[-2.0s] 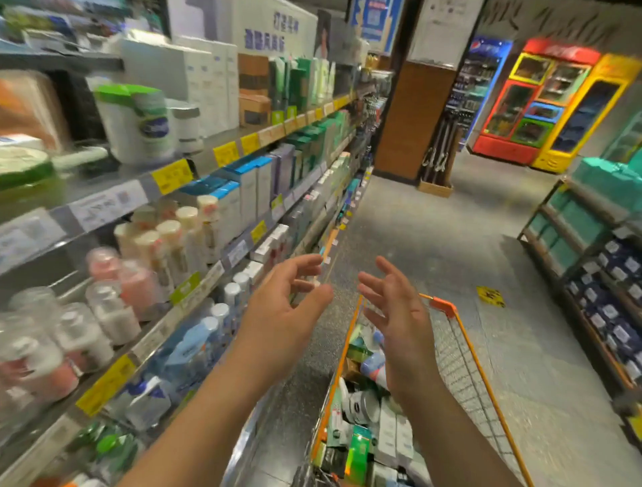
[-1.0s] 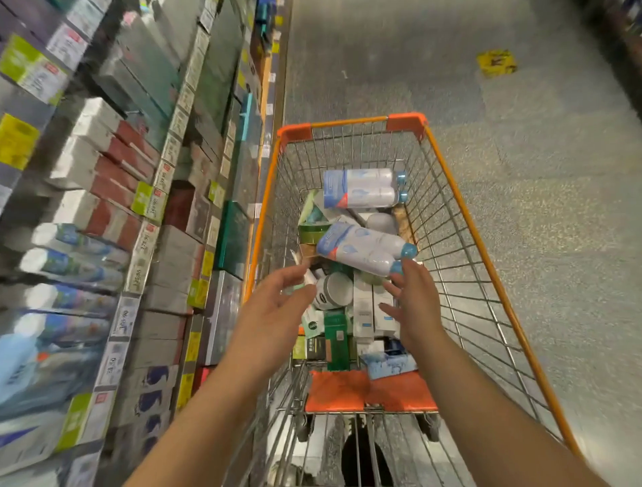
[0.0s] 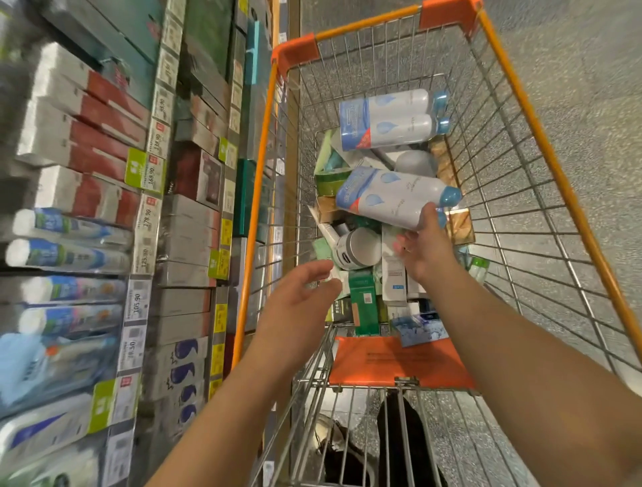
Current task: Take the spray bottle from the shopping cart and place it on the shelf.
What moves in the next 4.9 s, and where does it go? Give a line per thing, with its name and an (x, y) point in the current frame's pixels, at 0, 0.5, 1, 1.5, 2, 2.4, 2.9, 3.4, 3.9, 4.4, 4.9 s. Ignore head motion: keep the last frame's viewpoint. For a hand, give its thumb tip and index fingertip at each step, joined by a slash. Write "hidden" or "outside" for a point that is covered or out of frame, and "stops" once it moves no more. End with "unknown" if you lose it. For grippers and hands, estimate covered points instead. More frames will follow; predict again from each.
twin pack of white spray bottles with blue caps: (394, 198) (390, 214) (331, 256) hidden hidden hidden hidden hidden hidden hidden hidden
left hand: (334, 276)/(334, 259) (298, 280)/(301, 261) (144, 326)/(166, 291) unknown
right hand: (424, 201)/(410, 208) (408, 221)/(409, 223) (336, 227)/(349, 220) unknown

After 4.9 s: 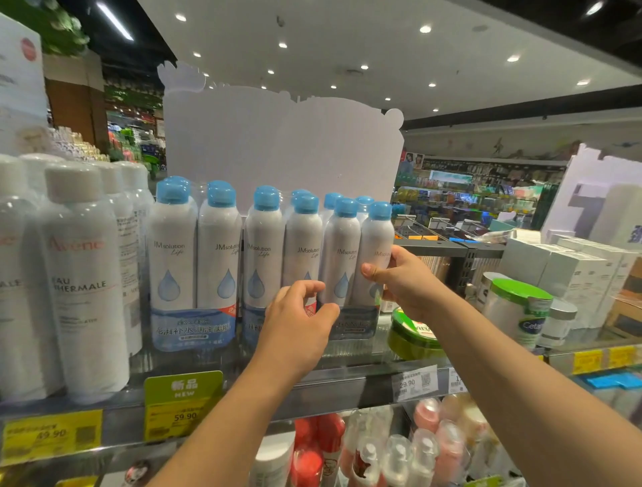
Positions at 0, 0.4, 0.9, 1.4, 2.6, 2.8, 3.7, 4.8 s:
left hand: (331, 301)/(325, 283) (336, 302)/(328, 283) (333, 306)/(326, 288) (381, 315)/(368, 281) outside outside outside outside
right hand: (359, 265)/(363, 256) (362, 268)/(364, 257) (371, 267)/(372, 254) (428, 271)/(432, 261) unknown

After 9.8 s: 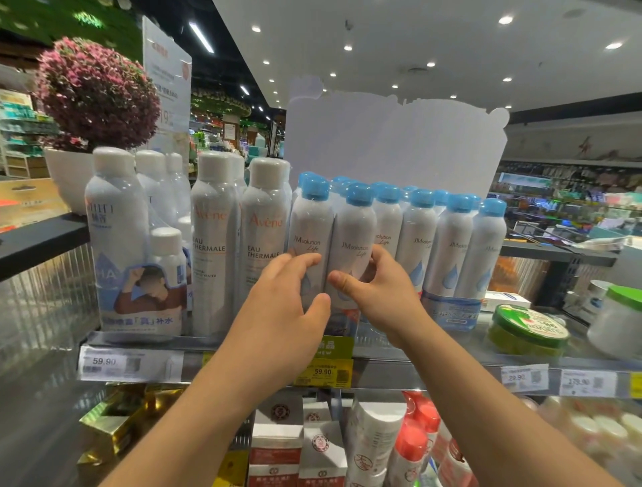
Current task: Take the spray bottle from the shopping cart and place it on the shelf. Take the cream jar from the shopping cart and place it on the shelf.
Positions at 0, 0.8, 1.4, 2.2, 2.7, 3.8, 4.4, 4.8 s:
left hand: (326, 287)/(319, 241) (383, 324)/(369, 284) outside unknown
right hand: (327, 270)/(344, 251) (436, 316)/(430, 303) outside unknown

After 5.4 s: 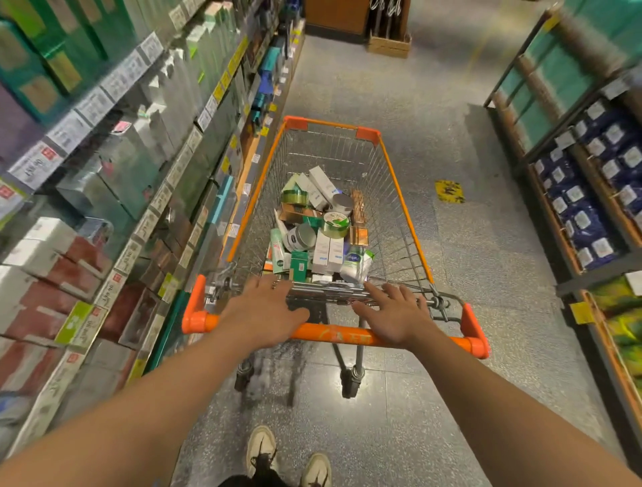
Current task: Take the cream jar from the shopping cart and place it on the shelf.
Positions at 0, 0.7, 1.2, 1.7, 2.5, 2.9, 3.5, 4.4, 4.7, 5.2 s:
green aloe vera cream jar: (335, 224) (335, 224) (335, 224) (334, 226) (331, 219) (291, 176) (8, 191) hidden hidden hidden
left hand: (308, 307)/(289, 277) (322, 232)/(308, 238) (320, 209)/(313, 220) (309, 213)/(308, 231) (298, 196)/(303, 207) (269, 139)/(264, 136) outside unknown
right hand: (353, 300)/(365, 277) (350, 260)/(358, 258) (333, 228)/(348, 229) (323, 226)/(344, 214) (319, 218)/(338, 202) (276, 181)/(294, 159) outside unknown

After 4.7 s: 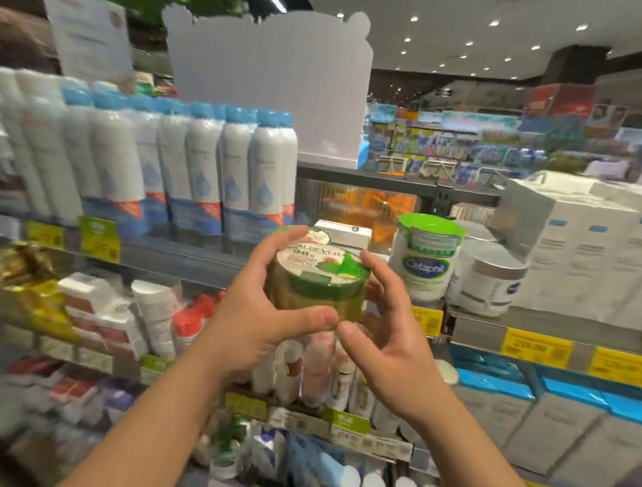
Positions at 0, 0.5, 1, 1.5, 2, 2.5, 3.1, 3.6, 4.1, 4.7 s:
green aloe vera cream jar: (319, 281) (307, 231) (303, 215) (308, 227) (310, 230) (310, 231) (312, 230) (318, 225) (318, 225) hidden
left hand: (332, 326)/(312, 238) (300, 252)/(281, 177) (290, 244)/(278, 176) (292, 252)/(283, 189) (290, 254)/(282, 192) (286, 254)/(284, 199) (285, 248)/(277, 197) (253, 268)/(262, 226) outside unknown
right hand: (337, 324)/(358, 256) (298, 262)/(333, 204) (293, 240)/(320, 186) (300, 253)/(312, 202) (299, 257)/(318, 200) (298, 256)/(326, 197) (293, 254)/(332, 195) (318, 283)/(332, 258) outside unknown

